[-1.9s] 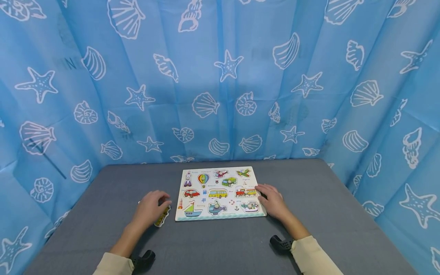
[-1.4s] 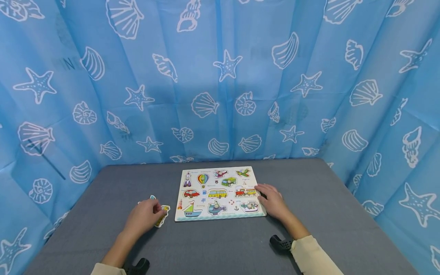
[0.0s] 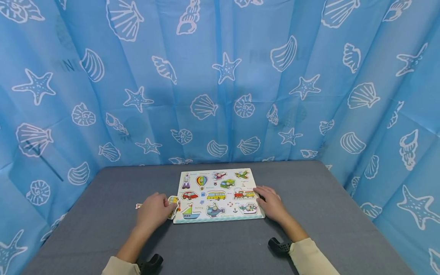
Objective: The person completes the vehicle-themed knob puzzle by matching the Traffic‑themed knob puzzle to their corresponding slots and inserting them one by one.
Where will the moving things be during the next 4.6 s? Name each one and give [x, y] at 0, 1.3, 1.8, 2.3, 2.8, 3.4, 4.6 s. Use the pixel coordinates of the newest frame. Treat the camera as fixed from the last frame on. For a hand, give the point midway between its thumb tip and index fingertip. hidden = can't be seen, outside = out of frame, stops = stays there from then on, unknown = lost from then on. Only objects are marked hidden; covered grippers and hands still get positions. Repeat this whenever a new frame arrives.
yellow bus puzzle piece: [171, 207] [205, 195] [214, 192] [218, 193] stops
left hand: [176, 208] [210, 197] [219, 193] [222, 193] [222, 195] [221, 195] [216, 194]

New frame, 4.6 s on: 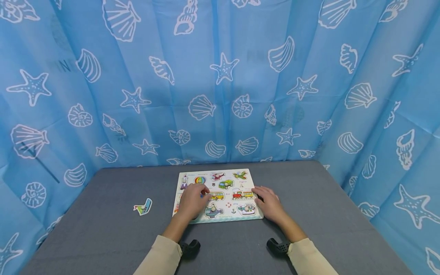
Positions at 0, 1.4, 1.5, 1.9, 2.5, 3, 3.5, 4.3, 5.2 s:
sailboat puzzle piece: [144, 207] hidden hidden hidden [144, 207] [144, 207] [147, 207] [163, 209] [163, 209]
left hand: [214, 195] [168, 199] [165, 201] [157, 205] [150, 209] [148, 209] [153, 209] [168, 210] [167, 211]

